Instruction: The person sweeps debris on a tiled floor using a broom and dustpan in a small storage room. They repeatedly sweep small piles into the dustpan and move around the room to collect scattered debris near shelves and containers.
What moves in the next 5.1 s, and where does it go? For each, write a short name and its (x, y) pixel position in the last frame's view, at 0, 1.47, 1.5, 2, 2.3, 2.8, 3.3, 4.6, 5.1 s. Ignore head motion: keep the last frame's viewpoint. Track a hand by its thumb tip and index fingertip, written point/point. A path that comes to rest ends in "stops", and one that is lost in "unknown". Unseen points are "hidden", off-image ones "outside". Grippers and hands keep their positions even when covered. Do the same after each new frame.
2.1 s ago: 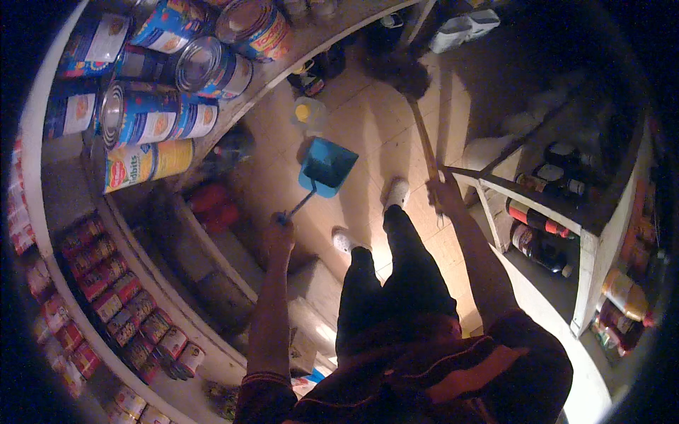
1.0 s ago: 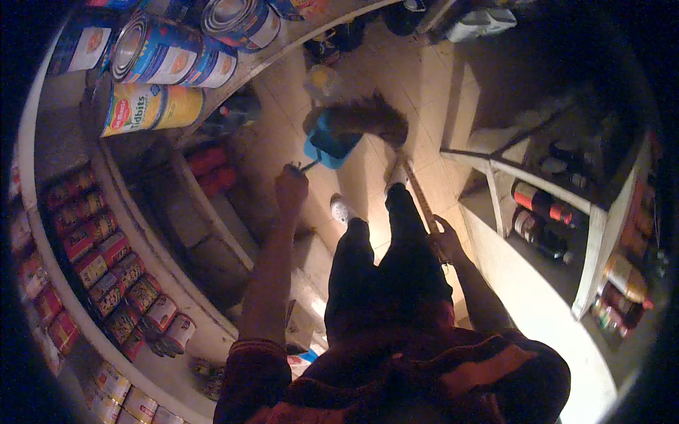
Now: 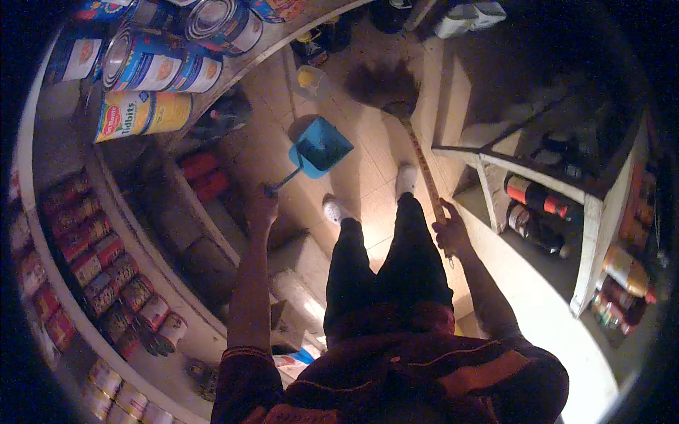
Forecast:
blue long-handled dustpan: (319, 148) (292, 225) (288, 223) (284, 225) (290, 224) (290, 219) (287, 234) (290, 244) (255, 231)
grass broom with yellow handle: (406, 123) (382, 176) (373, 178) (336, 192) (296, 187) (265, 81) (297, 180) (237, 192) (248, 187)
left hand: (276, 191)/(264, 185) (284, 260)/(274, 260) (283, 260)/(273, 259) (279, 254)/(271, 252) (305, 278)/(297, 279) (315, 289)/(311, 291) (313, 287)/(310, 289) (337, 294)/(338, 296) (270, 269)/(271, 275)
right hand: (434, 226)/(440, 203) (420, 210)/(415, 204) (412, 211)/(405, 207) (380, 239)/(380, 222) (382, 245)/(378, 221) (286, 84)/(290, 86) (361, 196)/(355, 182) (281, 209)/(283, 206) (301, 188)/(298, 178)

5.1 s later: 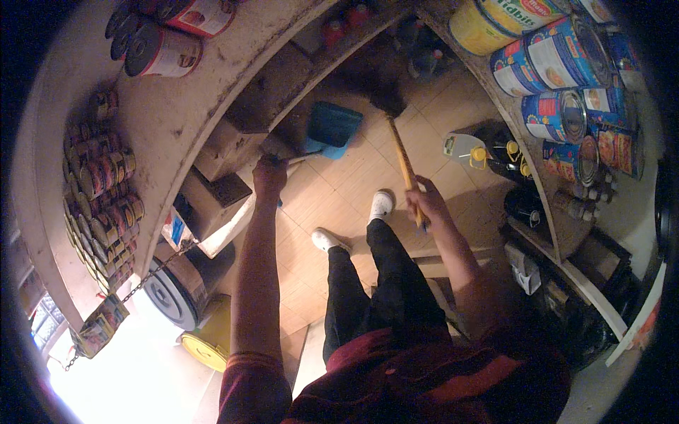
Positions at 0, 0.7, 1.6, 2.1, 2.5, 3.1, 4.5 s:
blue long-handled dustpan: (331, 131) (333, 129) (313, 198) (303, 207) (309, 205) (305, 215) (288, 237)
grass broom with yellow handle: (390, 122) (404, 132) (334, 138) (334, 137) (353, 158) (319, 149) (348, 237)
left hand: (286, 162)/(275, 161) (287, 150)/(277, 155) (259, 270)/(251, 267) (251, 255)/(241, 249) (257, 254)/(247, 247) (254, 266)/(246, 260) (253, 267)/(244, 259)
right hand: (407, 192)/(411, 182) (418, 221)/(424, 201) (350, 217)/(356, 192) (363, 205)/(365, 187) (367, 214)/(369, 199) (324, 188)/(325, 173) (362, 291)/(364, 282)

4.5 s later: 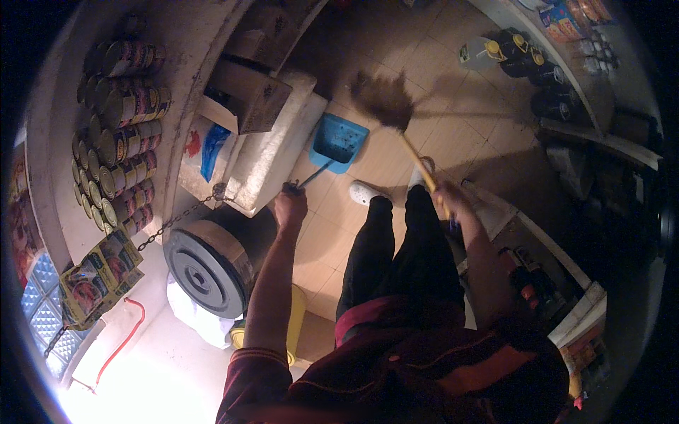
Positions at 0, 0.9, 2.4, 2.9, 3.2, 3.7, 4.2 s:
blue long-handled dustpan: (338, 144) (332, 144) (320, 154) (319, 154) (348, 139) (376, 82) (383, 72)
grass broom with yellow handle: (402, 135) (411, 103) (443, 136) (402, 157) (459, 120) (439, 76) (447, 77)
left hand: (303, 189)/(291, 186) (293, 198)/(282, 194) (281, 202)/(272, 198) (287, 202)/(277, 200) (296, 178)/(286, 173) (332, 138)/(325, 142) (324, 126)/(322, 129)
right hand: (434, 192)/(433, 184) (476, 163)/(471, 149) (468, 207)/(467, 201) (413, 252)/(420, 236) (452, 222)/(464, 204) (460, 156)/(469, 139) (466, 131)/(467, 123)

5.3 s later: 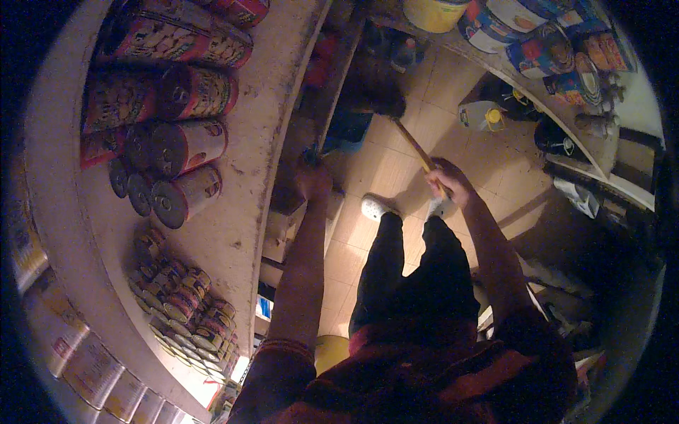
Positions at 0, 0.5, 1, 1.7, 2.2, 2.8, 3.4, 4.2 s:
blue long-handled dustpan: (347, 129) (350, 123) (369, 134) (372, 149) (370, 147) (367, 153) (366, 180) (379, 152)
grass broom with yellow handle: (397, 122) (411, 119) (393, 77) (397, 61) (401, 62) (425, 93) (436, 151) (480, 84)
left hand: (318, 156)/(305, 152) (318, 158)/(304, 154) (339, 221)/(328, 216) (342, 228)/(335, 230) (343, 223)/(334, 225) (346, 222)/(336, 223) (339, 230)/(328, 228) (336, 219)/(325, 218)
right hand: (429, 175)/(429, 172) (452, 181)/(449, 169) (453, 113)/(449, 108) (442, 84)/(444, 85) (462, 86)/(463, 86) (486, 135)/(478, 126) (466, 223)/(466, 202) (503, 110)/(504, 110)

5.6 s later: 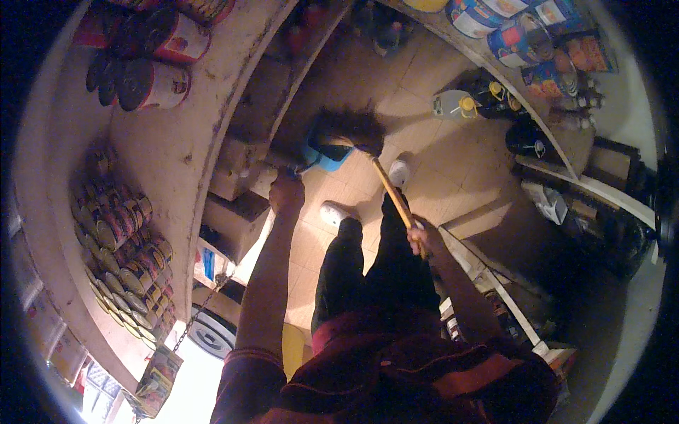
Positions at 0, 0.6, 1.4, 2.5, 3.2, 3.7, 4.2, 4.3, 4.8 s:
blue long-handled dustpan: (327, 152) (343, 122) (323, 220) (292, 313) (269, 322) (276, 322) (313, 313) (321, 305) (331, 299)
grass broom with yellow handle: (376, 162) (378, 85) (327, 174) (389, 253) (332, 312) (321, 323) (415, 308) (409, 307) (404, 305)
left hand: (298, 176)/(284, 168) (296, 183)/(284, 180) (285, 306)/(278, 301) (267, 360)/(261, 355) (255, 341)/(250, 337) (260, 346)/(255, 343) (268, 345)/(261, 341) (271, 338)/(263, 332) (278, 323)/(270, 313)
right hand: (409, 231)/(411, 214) (386, 141)/(391, 130) (360, 226)/(361, 209) (392, 279)/(394, 278) (345, 351)/(350, 340) (334, 369)/(341, 358) (402, 325)/(402, 325) (398, 327)/(397, 327) (387, 331)/(388, 328)

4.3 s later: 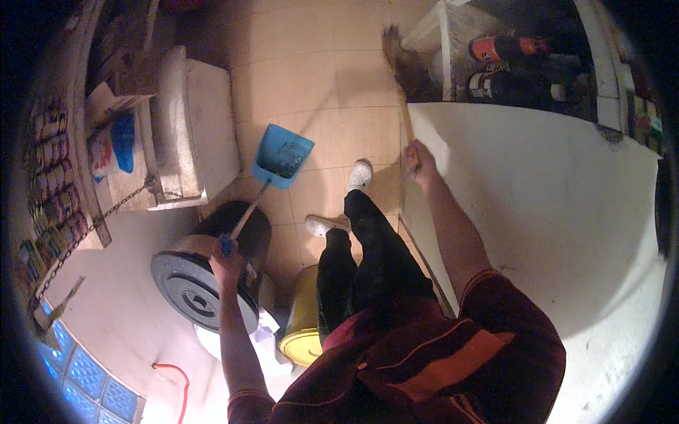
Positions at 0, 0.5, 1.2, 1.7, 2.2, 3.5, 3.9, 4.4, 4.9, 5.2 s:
blue long-handled dustpan: (281, 157) (287, 139) (262, 169) (253, 168) (262, 153) (246, 203) (224, 227) (222, 246) (248, 231) (315, 221)
grass broom with yellow handle: (404, 102) (396, 103) (362, 196) (334, 182) (352, 75) (291, 104) (261, 172) (206, 245) (201, 221) (240, 221)
left hand: (233, 240)/(225, 239) (229, 207)/(216, 199) (223, 197)/(216, 186) (228, 197)/(222, 184) (233, 238)/(224, 232) (245, 265)/(237, 270) (246, 262)/(243, 264) (244, 261)/(242, 260) (311, 233)/(315, 239) (381, 198)/(389, 202)
right hand: (413, 144)/(414, 145) (401, 156)/(403, 155) (362, 244)/(363, 247) (342, 251)/(349, 239) (391, 167)/(392, 155) (351, 139)/(351, 134) (337, 212)/(335, 189) (236, 209)/(238, 204) (212, 215)/(212, 211) (250, 193)/(253, 191)

